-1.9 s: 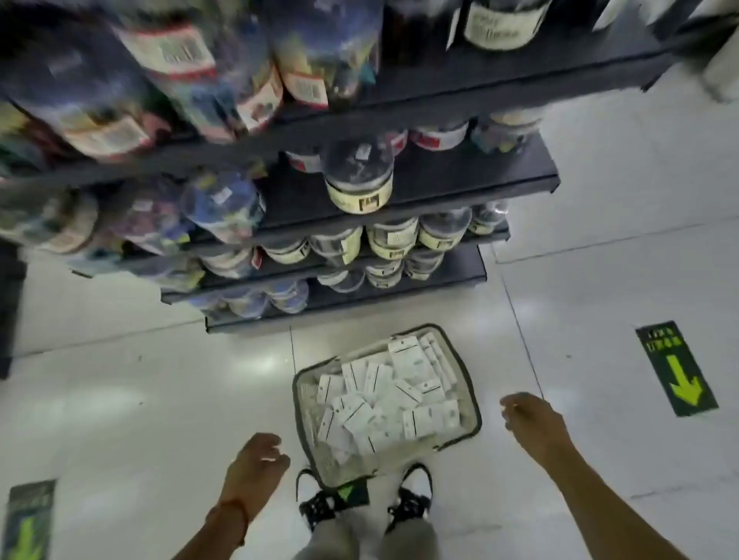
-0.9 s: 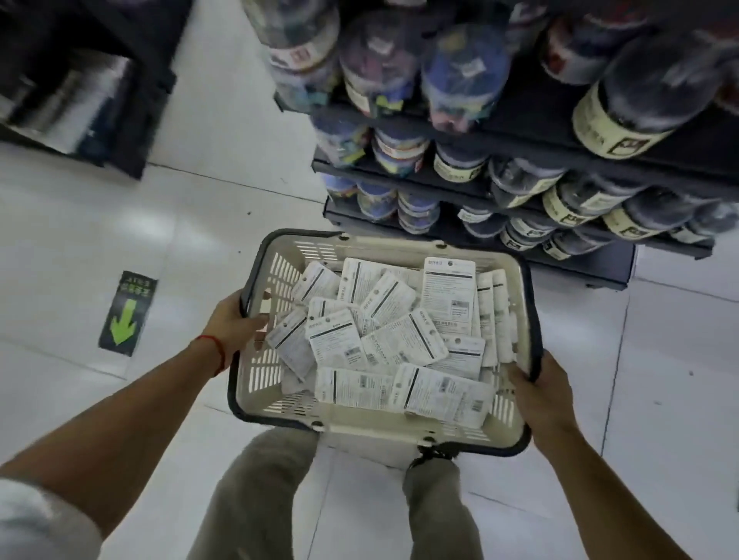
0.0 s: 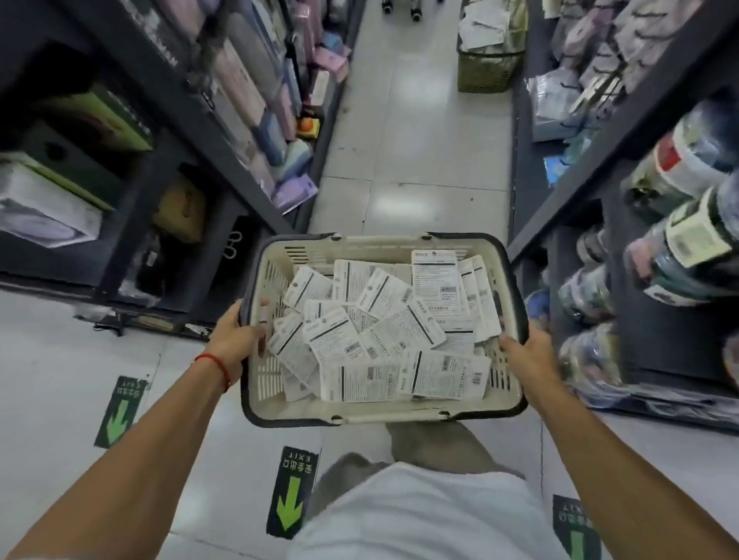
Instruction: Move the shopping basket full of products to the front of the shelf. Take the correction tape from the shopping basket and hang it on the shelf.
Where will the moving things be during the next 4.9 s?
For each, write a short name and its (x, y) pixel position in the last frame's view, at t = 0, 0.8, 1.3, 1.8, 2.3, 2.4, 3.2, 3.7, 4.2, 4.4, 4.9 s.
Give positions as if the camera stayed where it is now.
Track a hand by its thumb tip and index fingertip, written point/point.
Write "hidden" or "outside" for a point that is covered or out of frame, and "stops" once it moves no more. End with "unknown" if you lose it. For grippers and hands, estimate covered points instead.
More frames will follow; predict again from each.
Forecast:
beige shopping basket with products: (385, 329) (388, 16) outside outside outside outside outside outside outside stops
left hand: (269, 331)/(270, 303) (300, 6)/(301, 3) outside outside outside outside outside outside outside outside outside
right hand: (501, 336)/(502, 321) (479, 22)/(486, 17) outside outside outside outside outside outside outside outside outside

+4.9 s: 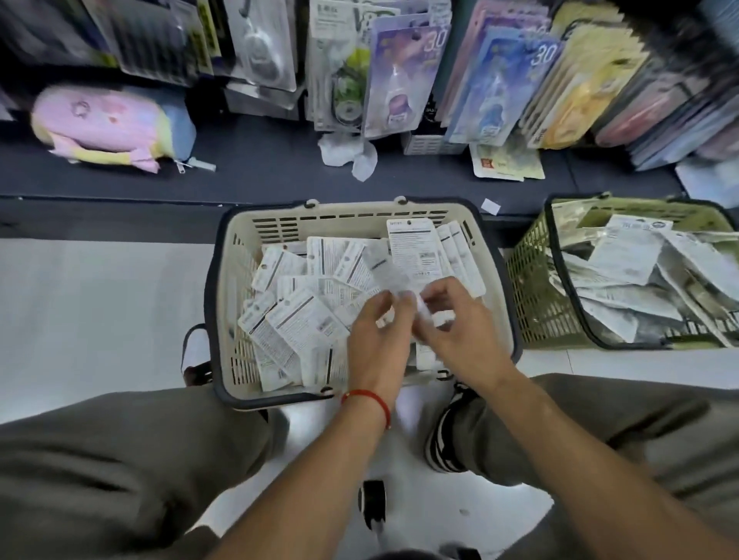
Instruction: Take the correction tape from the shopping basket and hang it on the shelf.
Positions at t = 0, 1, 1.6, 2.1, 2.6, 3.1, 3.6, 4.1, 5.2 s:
white correction tape pack with red label: hidden hidden (461, 272) (352, 250) (278, 97) outside outside outside outside
white correction tape pack with red label: (398, 291) (384, 281) (334, 290) (306, 228) (238, 56) outside outside outside outside
left hand: (411, 292)/(407, 295) (388, 306)/(381, 268) (354, 307)/(338, 283) (352, 256)/(333, 232) (281, 91)/(267, 45) outside outside outside outside
right hand: (409, 313)/(419, 300) (428, 250)/(416, 261) (463, 293)/(473, 288) (392, 241)/(390, 237) (437, 251)/(423, 251) outside outside outside outside

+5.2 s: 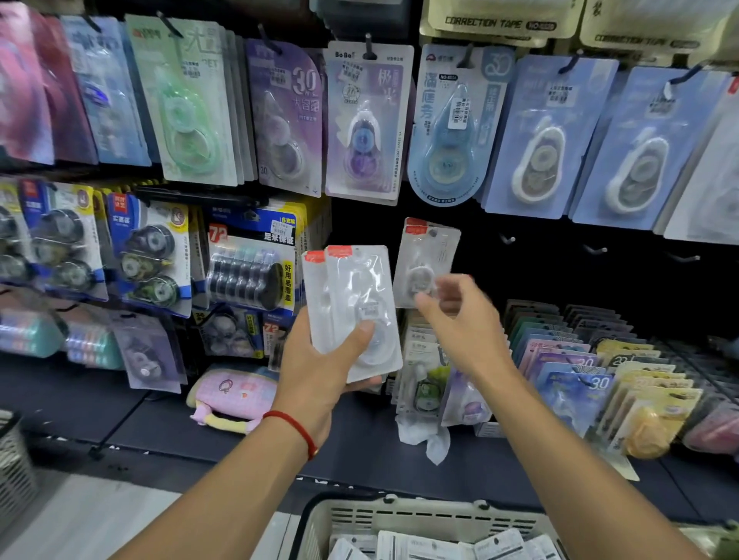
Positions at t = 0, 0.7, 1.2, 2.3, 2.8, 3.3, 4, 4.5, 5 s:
white correction tape pack with red label: (363, 312) (435, 285) (431, 265) hidden hidden hidden hidden hidden hidden
white correction tape pack with red label: (320, 303) (344, 311) (369, 306) (429, 265) (435, 259) (425, 238) (416, 234) stops
left hand: (371, 322)/(348, 297) (359, 337)/(348, 301) (378, 331)/(359, 305) (307, 334)/(300, 275) (292, 345)/(294, 286) (293, 348)/(296, 287) outside outside outside
right hand: (418, 293)/(431, 280) (437, 293)/(445, 283) (412, 298)/(414, 292) (418, 312)/(408, 275) (409, 296)/(409, 265) (417, 287)/(409, 248) outside outside outside

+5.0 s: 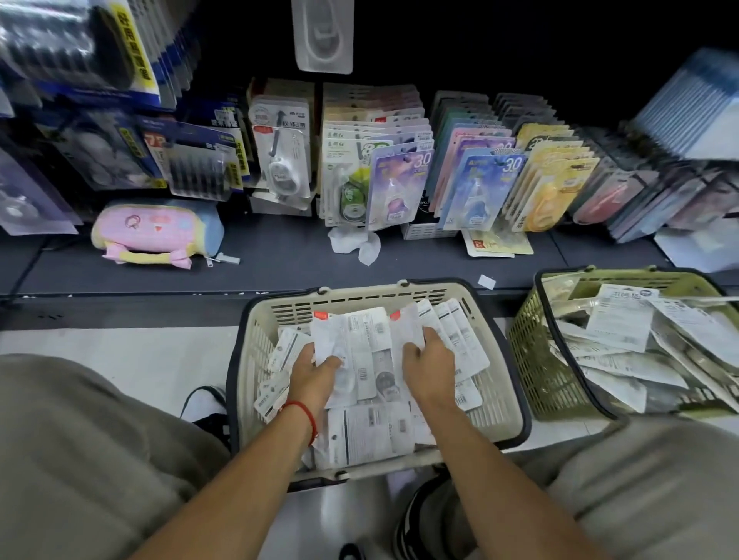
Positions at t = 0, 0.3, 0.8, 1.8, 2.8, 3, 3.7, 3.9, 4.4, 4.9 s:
white correction tape pack with red label: hidden hidden hidden (417, 336) (340, 67) (343, 33) (331, 19) (328, 31) hidden hidden
white correction tape pack with red label: hidden hidden (403, 341) (352, 349) (277, 64) (252, 61) (224, 39) (228, 49) (322, 27) (334, 27)
white correction tape pack with red label: (406, 342) (365, 353) (352, 350) (325, 341) (240, 47) (194, 36) (155, 5) (161, 15) (225, 43) (205, 37)
white correction tape pack with red label: (333, 356) (328, 350) (321, 344) (307, 342) outside outside outside outside outside outside
left hand: (335, 355)/(329, 339) (363, 357)/(347, 341) (354, 354)/(336, 333) (357, 360)/(326, 332) (309, 99)/(247, 21) (270, 87)/(191, 5) (247, 71)/outside (252, 76)/outside (236, 57)/(198, 16) (221, 54)/(172, 7)
right hand: (415, 344)/(412, 337) (390, 343)/(387, 338) (408, 367)/(417, 351) (426, 359)/(436, 341) (346, 67)/(350, 70) (358, 38)/(355, 37) (344, 10)/(342, 20) (336, 25)/(367, 32) (316, 48)/(344, 34) (334, 46)/(357, 20)

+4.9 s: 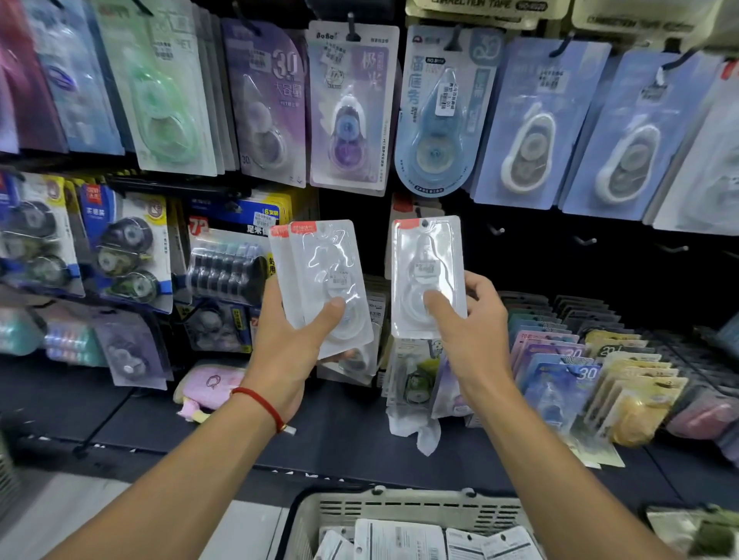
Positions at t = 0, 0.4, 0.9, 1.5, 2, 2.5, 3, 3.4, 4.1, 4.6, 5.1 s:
white correction tape pack with red label: (427, 277) (418, 250) hidden hidden hidden hidden hidden hidden hidden hidden hidden
white correction tape pack with red label: (331, 286) (353, 296) (432, 279) (424, 251) hidden hidden hidden hidden hidden hidden hidden
white correction tape pack with red label: (285, 281) (306, 284) (334, 294) (370, 289) (418, 277) (414, 256) (414, 232) (410, 243) stops
left hand: (341, 300)/(313, 268) (362, 308)/(329, 276) (349, 314)/(336, 279) (375, 314)/(353, 279) (390, 325)/(377, 282) (288, 326)/(286, 273) (278, 343)/(287, 286) (331, 425)/(350, 385) outside outside outside
right hand: (427, 293)/(446, 274) (413, 298)/(423, 293) (438, 293)/(442, 283) (404, 301)/(406, 298) (436, 274)/(431, 277) (404, 311)/(409, 275) (405, 285)/(404, 245) (477, 399)/(474, 400) outside outside outside

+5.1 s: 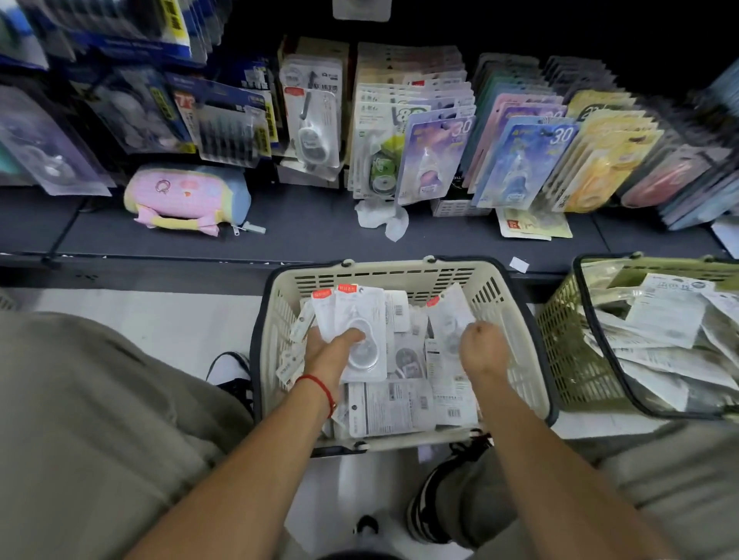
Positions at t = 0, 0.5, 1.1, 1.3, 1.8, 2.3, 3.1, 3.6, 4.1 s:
white correction tape pack with red label: hidden hidden (424, 315) (401, 272) (404, 188) outside outside hidden hidden
white correction tape pack with red label: (451, 321) (376, 315) (363, 305) (373, 291) (359, 177) outside outside outside outside
white correction tape pack with red label: (361, 333) (341, 315) (332, 305) (345, 293) (328, 183) outside outside (280, 8) (276, 6)
white correction tape pack with red label: (324, 320) (323, 316) (306, 301) (321, 293) (298, 184) outside outside outside outside
left hand: (360, 331)/(341, 320) (375, 321)/(349, 310) (366, 313)/(322, 291) (390, 310)/(340, 282) (376, 212)/(328, 177) (301, 27)/outside outside (291, 9)/outside (285, 6)/outside
right hand: (478, 326)/(466, 336) (412, 316)/(401, 324) (425, 316)/(437, 307) (388, 290)/(409, 283) (396, 181)/(405, 194) outside outside outside outside

